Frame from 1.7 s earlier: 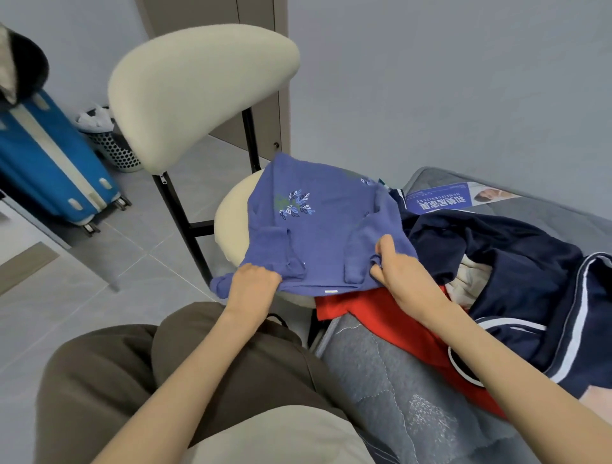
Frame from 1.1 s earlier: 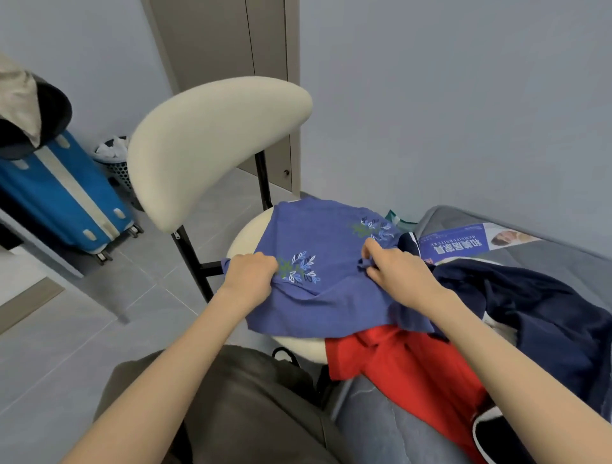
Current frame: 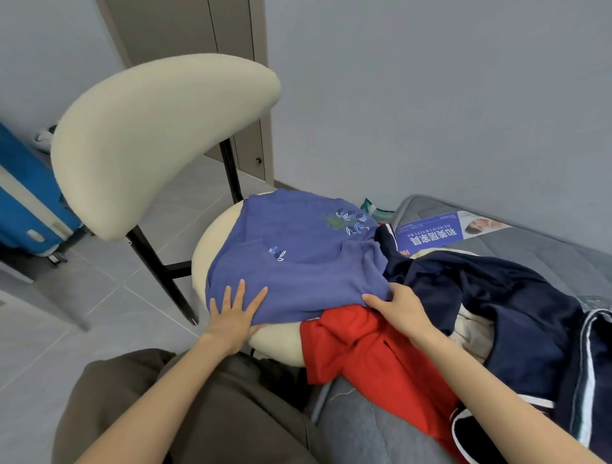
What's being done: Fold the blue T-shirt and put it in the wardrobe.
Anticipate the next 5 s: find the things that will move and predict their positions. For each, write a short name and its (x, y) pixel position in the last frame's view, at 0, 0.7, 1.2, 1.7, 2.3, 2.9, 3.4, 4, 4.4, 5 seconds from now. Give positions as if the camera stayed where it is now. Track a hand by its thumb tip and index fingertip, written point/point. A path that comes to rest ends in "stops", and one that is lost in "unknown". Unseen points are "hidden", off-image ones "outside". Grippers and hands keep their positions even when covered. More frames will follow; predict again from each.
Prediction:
blue T-shirt with floral print: (298, 258) (286, 265) (281, 256) (275, 276) (281, 255) (284, 258) (285, 258) (282, 274) stops
left hand: (263, 323)/(258, 284) (225, 331)/(234, 287) (183, 305)/(210, 284) (178, 265)/(182, 268) (199, 218)/(197, 222) (247, 243)/(243, 228) (251, 247)/(254, 233) (247, 277)/(242, 268) (260, 278)/(236, 256) (239, 304)/(245, 301)
right hand: (363, 296)/(377, 301) (353, 315)/(346, 284) (349, 294)/(333, 289) (358, 259)/(358, 261) (337, 206)/(343, 203) (322, 241)/(326, 224) (309, 288)/(300, 256) (317, 243)/(306, 227) (313, 282)/(326, 268) (304, 365)/(273, 307)

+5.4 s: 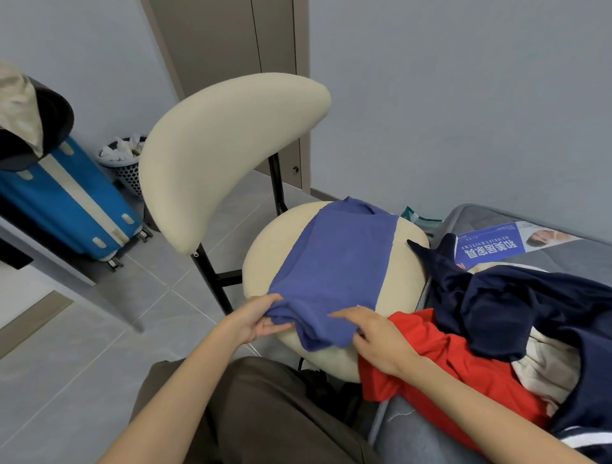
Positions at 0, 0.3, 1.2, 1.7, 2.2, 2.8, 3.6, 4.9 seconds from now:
blue T-shirt with floral print: (335, 273) (344, 253) (336, 263) (335, 292) (330, 294) (240, 317) outside hidden
left hand: (286, 303)/(290, 303) (298, 241)/(302, 244) (298, 282)/(295, 290) (309, 266)/(300, 268) (308, 276)/(295, 276) (196, 306)/(189, 304) outside unknown
right hand: (352, 329)/(329, 316) (372, 263)/(373, 283) (367, 282)/(371, 288) (372, 290)/(392, 275) (356, 285)/(367, 284) (261, 292)/(266, 278) outside unknown

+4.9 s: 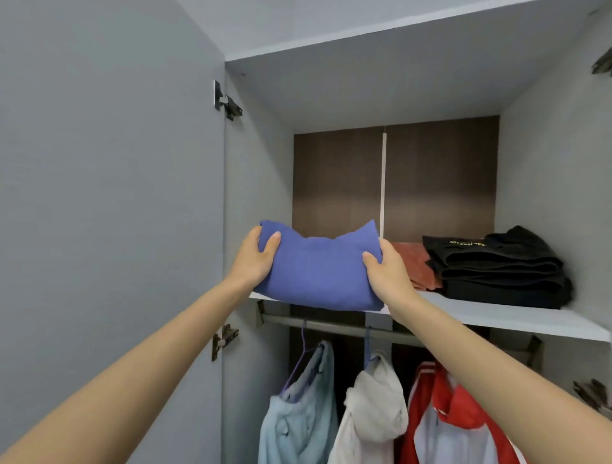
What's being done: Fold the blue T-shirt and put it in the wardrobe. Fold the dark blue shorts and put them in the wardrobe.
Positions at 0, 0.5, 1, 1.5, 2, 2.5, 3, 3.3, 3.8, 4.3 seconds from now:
blue T-shirt with floral print: (319, 271) (306, 244) (306, 263) (302, 265) (291, 261) (291, 261) (291, 261) (291, 261) hidden hidden
left hand: (277, 229)/(277, 231) (279, 216)/(279, 221) (298, 239)/(295, 232) (298, 247)/(299, 241) (312, 243)/(313, 230) (337, 297)/(338, 275) (361, 460)/(370, 416) outside unknown
right hand: (368, 250)/(364, 237) (337, 231)/(330, 230) (314, 243)/(318, 230) (313, 254)/(319, 252) (338, 249)/(335, 241) (373, 309)/(368, 294) outside/(430, 462) outside unknown

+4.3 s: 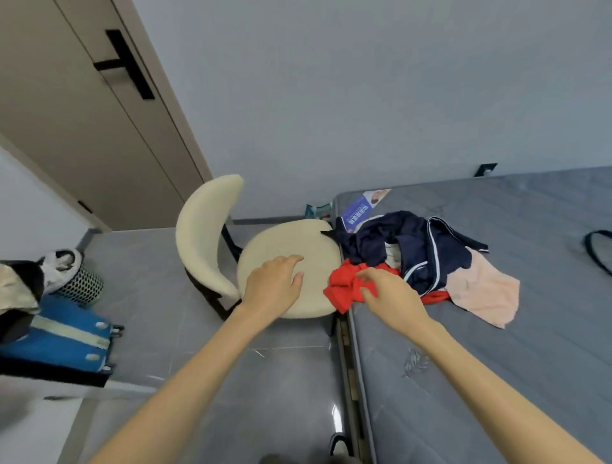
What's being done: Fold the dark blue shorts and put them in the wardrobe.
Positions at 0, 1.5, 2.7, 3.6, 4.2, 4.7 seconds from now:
dark blue shorts with white stripes: (413, 244) (404, 247) (410, 263) (420, 257) (423, 301) (281, 319)
left hand: (301, 266)/(302, 248) (395, 268)/(410, 256) (414, 270)/(425, 262) (412, 263)/(432, 275) (373, 278)/(371, 271) (222, 318)/(223, 318)
right hand: (364, 289)/(356, 274) (408, 309)/(411, 308) (442, 295)/(448, 297) (453, 286)/(439, 274) (443, 276)/(430, 264) (285, 232)/(270, 235)

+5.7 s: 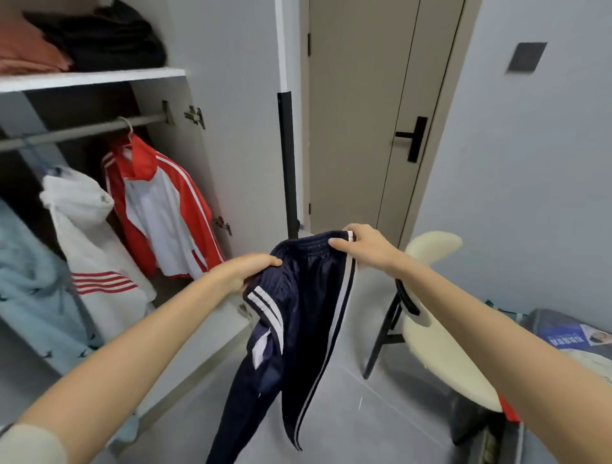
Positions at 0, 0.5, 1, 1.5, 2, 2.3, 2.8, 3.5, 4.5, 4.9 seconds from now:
dark blue shorts with white stripes: (292, 330) (297, 331) (330, 305) (356, 322) (412, 353) (463, 347) (522, 289) (506, 264) (476, 318) (475, 321)
left hand: (282, 264)/(284, 278) (284, 242)/(294, 239) (308, 226)/(299, 230) (357, 245)/(355, 236) (426, 267)/(424, 261) (474, 264)/(474, 263) (523, 232)/(516, 236) (517, 215)/(515, 216) (461, 307)/(471, 304) (475, 304)/(481, 295)
right hand: (332, 240)/(342, 248) (318, 262)/(308, 243) (349, 241)/(355, 228) (392, 245)/(397, 230) (469, 298)/(475, 280) (511, 295)/(527, 278) (564, 256)/(572, 246) (548, 230)/(552, 224) (494, 327)/(493, 316) (488, 317)/(491, 303)

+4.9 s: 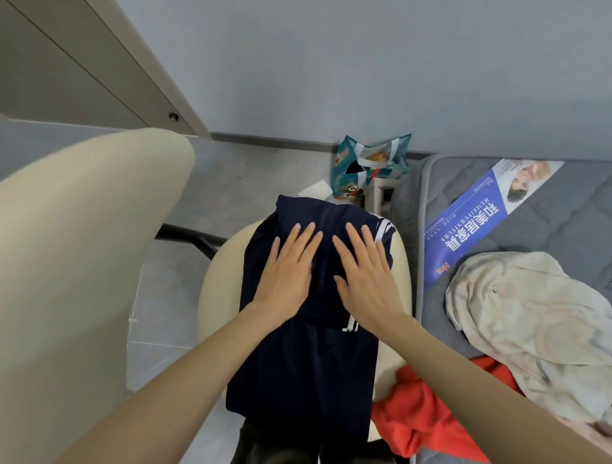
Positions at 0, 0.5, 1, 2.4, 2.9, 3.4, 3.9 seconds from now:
dark blue shorts with white stripes: (314, 320) (310, 306) (312, 313) (313, 337) (310, 334) (309, 336) (321, 296)
left hand: (307, 263)/(316, 229) (303, 240)/(313, 218) (298, 228)/(302, 223) (302, 320)/(310, 282) (297, 290)/(306, 268) (300, 274)/(301, 250) (297, 213)/(318, 188)
right hand: (339, 280)/(340, 240) (362, 245)/(356, 224) (369, 259)/(376, 231) (344, 327)/(338, 294) (346, 296)/(346, 281) (347, 292)/(355, 262) (397, 229)/(382, 188)

